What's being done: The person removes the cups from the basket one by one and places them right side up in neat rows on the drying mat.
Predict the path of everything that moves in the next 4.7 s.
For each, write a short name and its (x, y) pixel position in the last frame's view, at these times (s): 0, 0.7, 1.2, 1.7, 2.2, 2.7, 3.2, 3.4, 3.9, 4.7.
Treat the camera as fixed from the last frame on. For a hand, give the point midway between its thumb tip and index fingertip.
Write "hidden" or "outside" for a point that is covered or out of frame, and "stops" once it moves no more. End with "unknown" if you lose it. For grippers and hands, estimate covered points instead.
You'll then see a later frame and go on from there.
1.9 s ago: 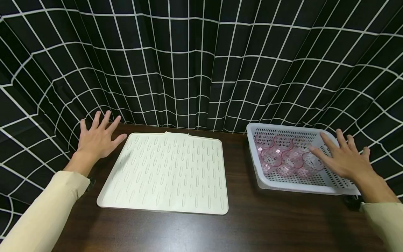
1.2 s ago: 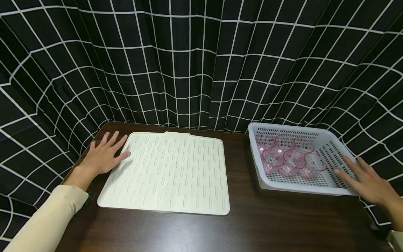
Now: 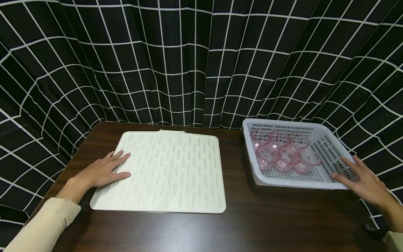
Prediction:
pale blue plastic basket: (296, 154) (288, 154) (281, 153) (277, 153) stops
clear pink cup: (307, 160) (307, 160) (307, 160) (307, 160) (307, 160) (307, 160) (307, 160) (307, 160) (290, 158) (291, 156)
right hand: (344, 165) (333, 164) (325, 164) (319, 164) (317, 152) (304, 136) (295, 143) (293, 148) (290, 152) (292, 153)

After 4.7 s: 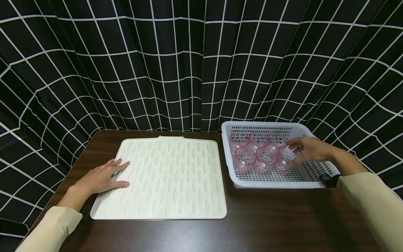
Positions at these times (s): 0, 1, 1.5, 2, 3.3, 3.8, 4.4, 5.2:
clear pink cup: (287, 158) (274, 135) (248, 141) (218, 153) (200, 182) stops
right hand: (290, 154) (282, 130) (255, 136) (225, 152) (206, 175) (242, 138) (273, 128) (281, 139)

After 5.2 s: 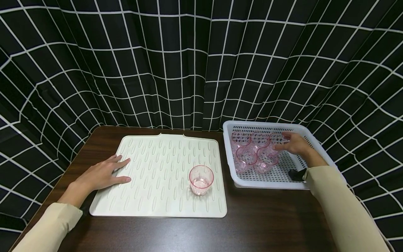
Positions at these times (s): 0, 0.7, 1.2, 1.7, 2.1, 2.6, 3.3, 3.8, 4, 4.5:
clear pink cup: (278, 143) (280, 133) (272, 122) (245, 124) (222, 127) (206, 136) (198, 146) (199, 150) stops
right hand: (282, 140) (287, 126) (280, 115) (251, 118) (227, 122) (210, 131) (201, 140) (203, 142) (203, 141) (202, 122)

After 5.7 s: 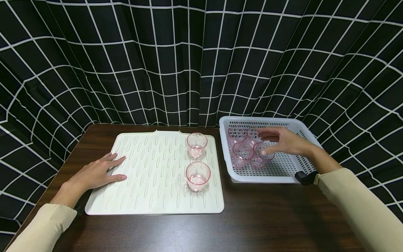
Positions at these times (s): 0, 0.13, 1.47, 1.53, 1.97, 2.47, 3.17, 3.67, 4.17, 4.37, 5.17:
clear pink cup: (262, 155) (262, 155) (263, 153) (263, 153) (267, 147) (264, 135) (228, 133) (190, 144) (168, 163) (165, 169) (162, 177)
right hand: (263, 141) (265, 141) (264, 150) (264, 149) (267, 145) (268, 132) (233, 127) (194, 140) (170, 159) (167, 164) (164, 173)

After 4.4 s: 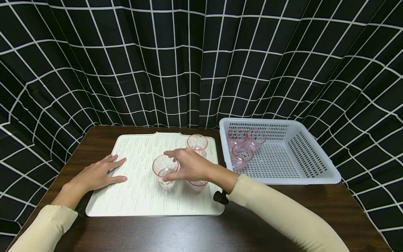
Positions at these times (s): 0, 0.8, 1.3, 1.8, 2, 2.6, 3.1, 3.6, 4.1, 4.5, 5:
clear pink cup: (166, 170) (162, 178) stops
clear pink cup: (256, 140) (256, 140) (256, 140) (256, 140) (256, 140) (256, 140) (256, 140) (255, 139) (257, 139) (259, 131) (256, 121)
right hand: (167, 166) (164, 174) (163, 174) (171, 155) (190, 138) (245, 121) (255, 134) (258, 135) (261, 136) (264, 124) (262, 114)

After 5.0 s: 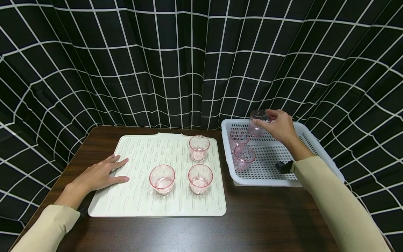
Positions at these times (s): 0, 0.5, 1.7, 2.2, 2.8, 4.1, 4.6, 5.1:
clear pink cup: (259, 122) (242, 117) (191, 126) (174, 136) (170, 144) (169, 148) stops
right hand: (264, 115) (247, 110) (193, 122) (176, 130) (172, 139) (173, 133) (201, 130) (237, 143)

